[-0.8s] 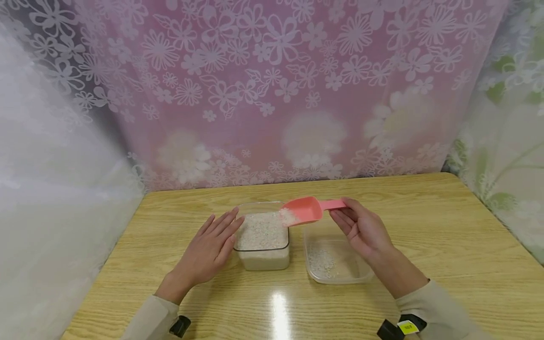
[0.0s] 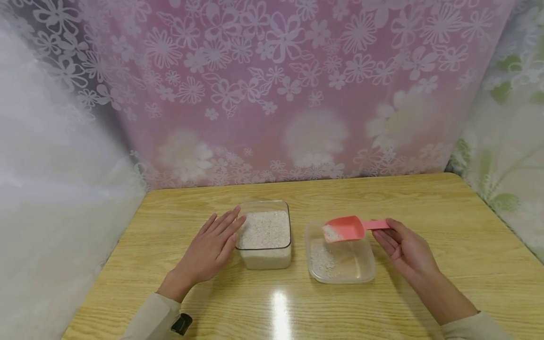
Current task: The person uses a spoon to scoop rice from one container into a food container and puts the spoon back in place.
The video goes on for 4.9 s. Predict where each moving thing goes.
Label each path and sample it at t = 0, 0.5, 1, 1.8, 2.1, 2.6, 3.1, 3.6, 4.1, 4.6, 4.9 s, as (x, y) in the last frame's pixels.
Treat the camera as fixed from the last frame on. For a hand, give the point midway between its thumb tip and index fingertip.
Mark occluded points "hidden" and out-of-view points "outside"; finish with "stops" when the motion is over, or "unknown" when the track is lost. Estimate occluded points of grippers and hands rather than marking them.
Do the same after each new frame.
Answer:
pink plastic scoop: (352, 228) (350, 234) (345, 233) (349, 232) (351, 233) (352, 233) (349, 225) (328, 205) (297, 209) (280, 217) (278, 221)
right hand: (389, 219) (387, 223) (381, 222) (384, 219) (386, 217) (385, 219) (389, 209) (372, 191) (334, 189) (312, 195) (306, 198)

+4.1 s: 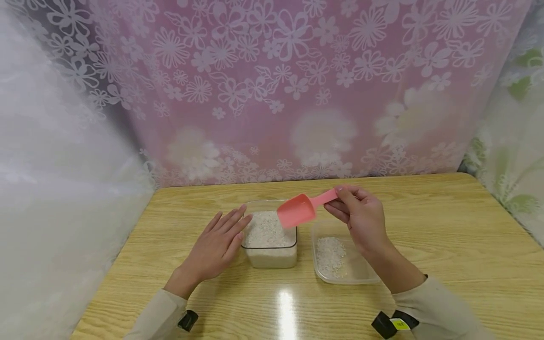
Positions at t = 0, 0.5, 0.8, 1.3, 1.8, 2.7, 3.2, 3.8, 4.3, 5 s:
pink plastic scoop: (303, 209) (286, 216) (284, 221) (279, 225) (279, 225) (282, 221) (286, 217) (297, 211) (327, 213) (364, 235)
right hand: (341, 189) (318, 195) (313, 198) (307, 204) (309, 205) (317, 203) (323, 200) (334, 197) (366, 200) (403, 222)

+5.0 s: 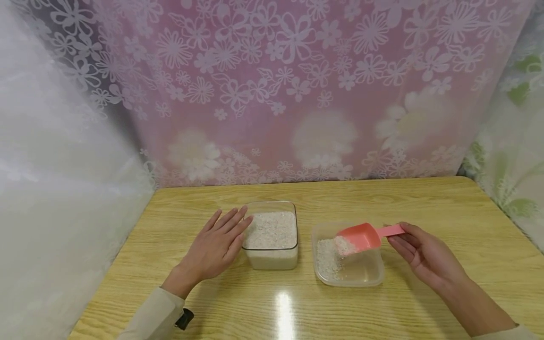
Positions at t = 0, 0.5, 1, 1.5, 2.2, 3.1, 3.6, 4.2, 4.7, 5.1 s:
pink plastic scoop: (365, 237) (368, 248) (368, 252) (370, 252) (373, 251) (374, 249) (373, 236) (349, 209) (314, 207) (294, 214)
right hand: (403, 224) (405, 233) (406, 233) (408, 228) (409, 227) (403, 225) (410, 214) (393, 193) (355, 189) (326, 196)

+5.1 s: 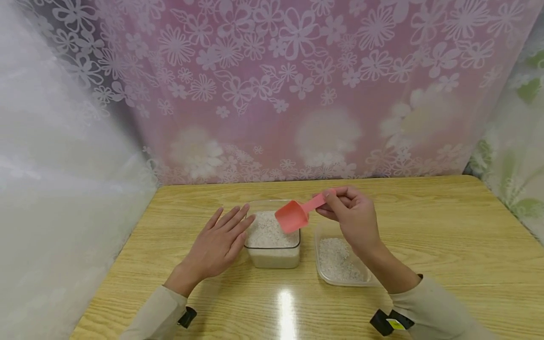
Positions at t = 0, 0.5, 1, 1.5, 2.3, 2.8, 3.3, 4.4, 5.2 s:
pink plastic scoop: (297, 213) (290, 220) (283, 228) (282, 230) (283, 230) (284, 228) (287, 224) (315, 217) (367, 221)
right hand: (329, 195) (317, 199) (309, 209) (312, 212) (315, 212) (320, 211) (326, 208) (355, 205) (408, 215)

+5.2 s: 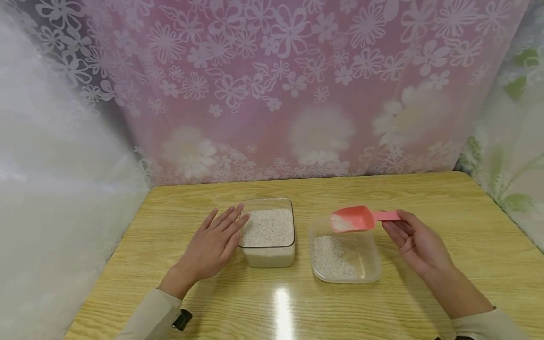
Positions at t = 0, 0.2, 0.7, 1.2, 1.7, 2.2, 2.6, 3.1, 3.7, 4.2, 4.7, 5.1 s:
pink plastic scoop: (360, 218) (368, 222) (375, 223) (375, 223) (376, 222) (380, 221) (381, 222) (383, 222) (383, 225) (385, 217) (376, 206) (356, 201)
right hand: (401, 212) (409, 215) (415, 216) (417, 213) (418, 212) (423, 210) (424, 209) (425, 208) (425, 211) (432, 205) (425, 194) (402, 188)

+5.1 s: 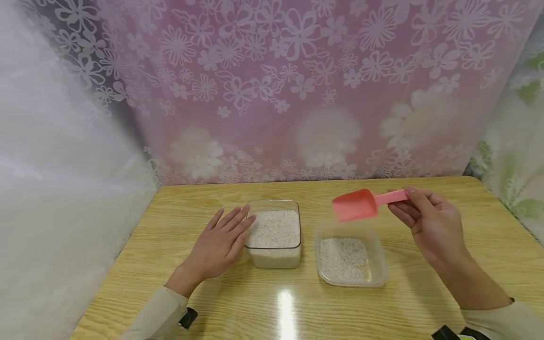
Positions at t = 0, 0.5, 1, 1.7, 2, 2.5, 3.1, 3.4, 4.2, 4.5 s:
pink plastic scoop: (363, 204) (336, 203) (307, 210) (289, 222) (286, 225) (279, 229) stops
right hand: (411, 192) (380, 188) (346, 192) (323, 200) (317, 204) (308, 211) (306, 213) (306, 212) (312, 212) (314, 212)

